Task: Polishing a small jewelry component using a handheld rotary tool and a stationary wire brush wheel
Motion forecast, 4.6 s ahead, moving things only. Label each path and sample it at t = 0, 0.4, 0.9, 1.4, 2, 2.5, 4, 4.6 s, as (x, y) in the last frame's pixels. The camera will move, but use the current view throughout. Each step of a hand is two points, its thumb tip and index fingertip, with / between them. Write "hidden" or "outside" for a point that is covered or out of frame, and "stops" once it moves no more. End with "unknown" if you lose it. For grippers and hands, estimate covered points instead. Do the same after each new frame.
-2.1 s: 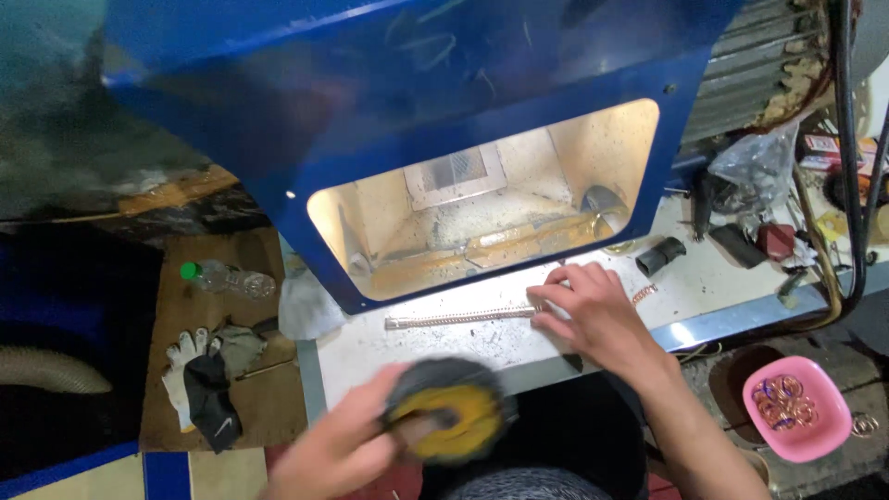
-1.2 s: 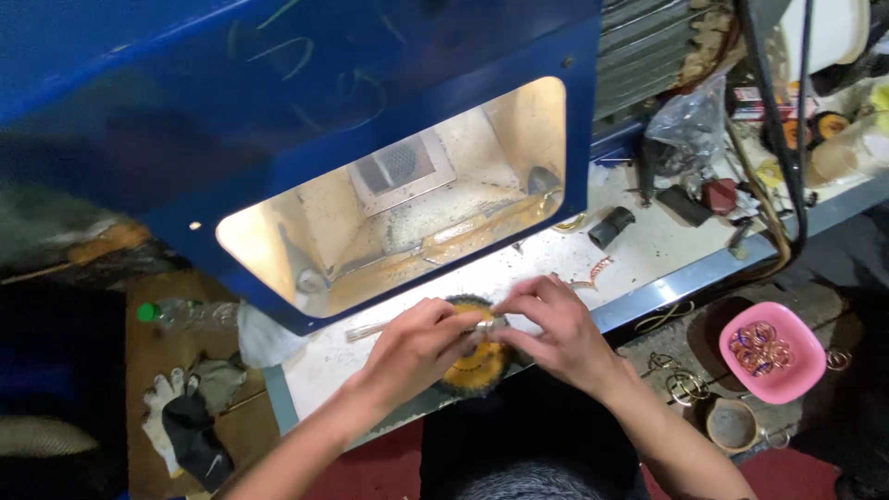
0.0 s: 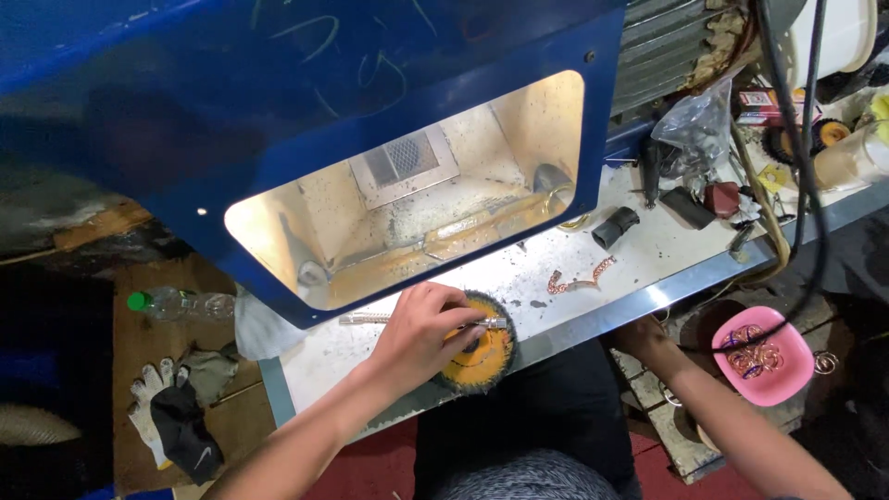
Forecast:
silver chain bracelet: (475, 322) (456, 325) (436, 325) (436, 325) (436, 325) (436, 325) (446, 318) (449, 313)
handheld rotary tool: hidden (653, 365) (535, 300) (508, 279) (505, 278) (496, 279) (523, 302) (562, 317)
left hand: (476, 327)/(477, 318) (455, 325)/(457, 307) (439, 272)/(447, 261) (459, 272)/(456, 260) (453, 268)/(453, 256) (450, 265)/(449, 260) (477, 318)/(481, 315) (473, 308)/(476, 308)
right hand: (617, 332)/(628, 328) (647, 375)/(638, 361) (526, 312)/(515, 276) (503, 282)/(505, 254) (503, 286)/(508, 256) (494, 290)/(498, 261) (498, 321)/(506, 312) (546, 316)/(536, 289)

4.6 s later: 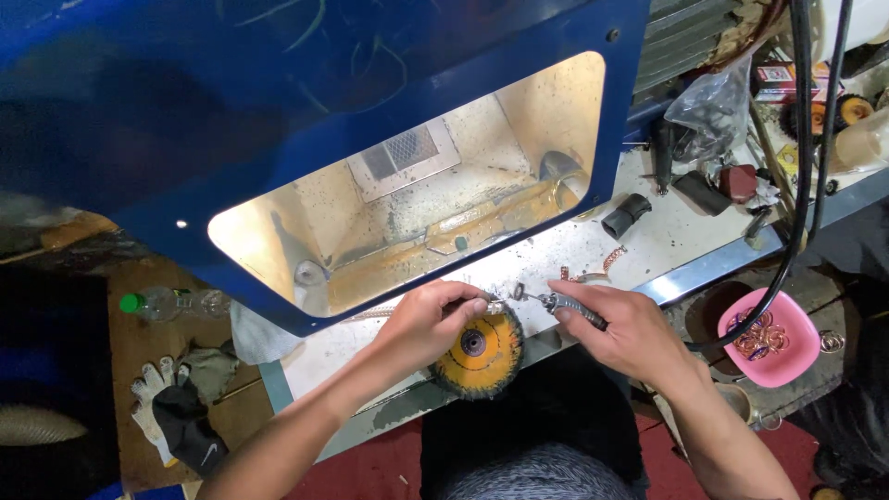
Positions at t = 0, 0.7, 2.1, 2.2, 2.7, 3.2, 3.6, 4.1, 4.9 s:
handheld rotary tool: (574, 310) (562, 321) (546, 309) (565, 303) (562, 324) (556, 326) stops
left hand: (481, 303)/(483, 302) (475, 307)/(481, 305) (476, 309)/(468, 326) (472, 309)/(461, 326) (475, 303)/(472, 320) (476, 300)/(476, 317) stops
right hand: (557, 309)/(546, 280) (536, 336)/(528, 302) (521, 329)/(518, 287) (540, 318)/(534, 284) (547, 326)/(529, 297) (541, 328)/(520, 296) (536, 331)/(519, 294) stops

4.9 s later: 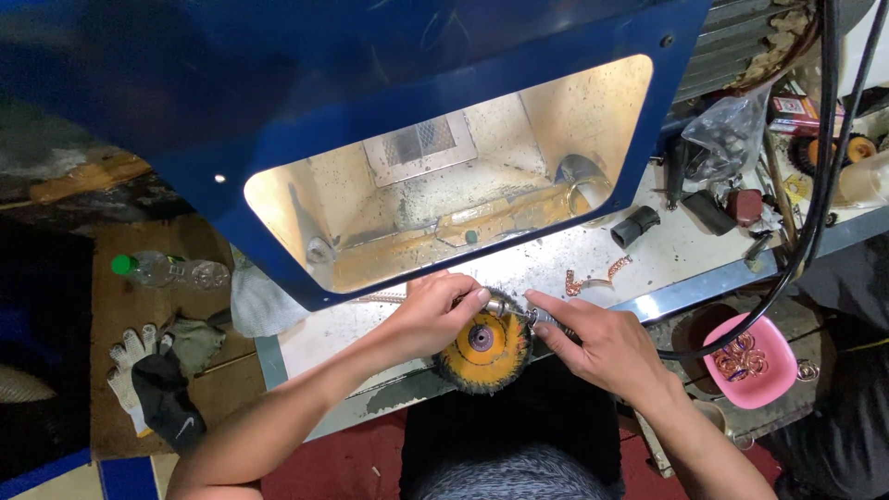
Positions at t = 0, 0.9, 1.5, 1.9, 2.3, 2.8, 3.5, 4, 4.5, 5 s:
right hand: (537, 327)/(525, 294) (541, 330)/(528, 297) (541, 331)/(529, 299) (554, 318)/(539, 287) (542, 327)/(529, 296) stops

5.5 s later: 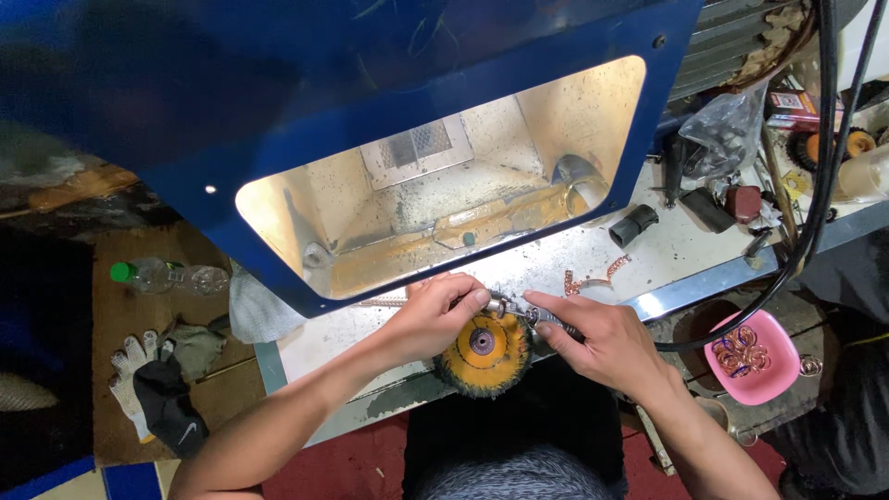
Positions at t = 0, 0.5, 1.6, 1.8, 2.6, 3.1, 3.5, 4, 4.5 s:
silver chain bracelet: (457, 301) (457, 301) (455, 301) (456, 301) (490, 325) (489, 319) (478, 322) (475, 317) (449, 278)
handheld rotary tool: (553, 321) (553, 320) (552, 322) (554, 322) (554, 337) (558, 330) (552, 328) (541, 318) (517, 271)
left hand: (486, 291)/(491, 309) (485, 290)/(489, 309) (484, 290)/(488, 308) (482, 289)/(489, 308) (496, 303)/(490, 336) (486, 302)/(496, 320) (496, 338)/(508, 310) (493, 333)/(506, 306) (458, 283)/(465, 254)
right hand: (540, 325)/(523, 292) (540, 324)/(524, 293) (538, 326)/(522, 294) (537, 328)/(525, 292) (505, 342)/(508, 327) (514, 333)/(516, 320) (512, 334)/(514, 326) (509, 325)/(507, 315) (512, 270)/(515, 250)

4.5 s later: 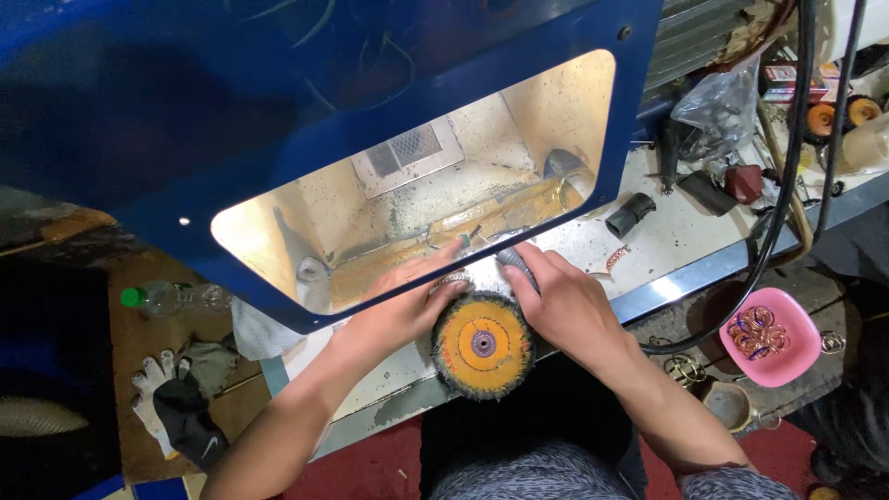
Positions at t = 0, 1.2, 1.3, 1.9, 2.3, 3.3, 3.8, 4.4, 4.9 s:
silver chain bracelet: (447, 282) (461, 284) (462, 285) (477, 310) (476, 315) (472, 312) (477, 315) stops
handheld rotary tool: (517, 269) (510, 269) (511, 269) (568, 306) (571, 321) (558, 325) stops
left hand: (457, 286)/(462, 257) (465, 291)/(468, 257) (466, 291)/(468, 258) (480, 321)/(492, 304) (486, 323)/(498, 307) stops
right hand: (510, 269)/(513, 248) (503, 270)/(509, 249) (503, 270)/(509, 249) (551, 307)/(539, 269) (557, 326)/(543, 292) (548, 331)/(531, 298) stops

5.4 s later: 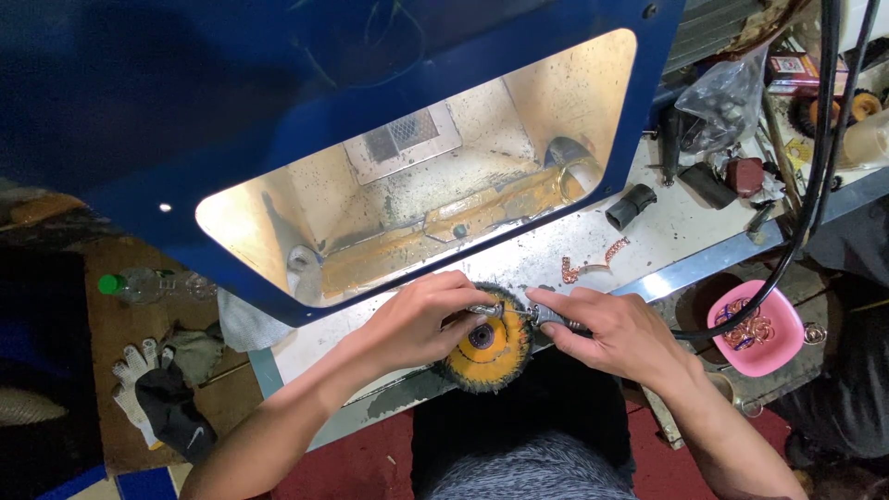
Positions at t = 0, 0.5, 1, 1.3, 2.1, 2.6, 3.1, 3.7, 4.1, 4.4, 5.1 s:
left hand: (479, 319)/(493, 304) (478, 320)/(493, 304) (479, 319)/(491, 304) (481, 319)/(490, 305) (480, 318)/(487, 304) (482, 315)/(489, 300) (484, 315)/(495, 298) (488, 302)/(495, 290) stops

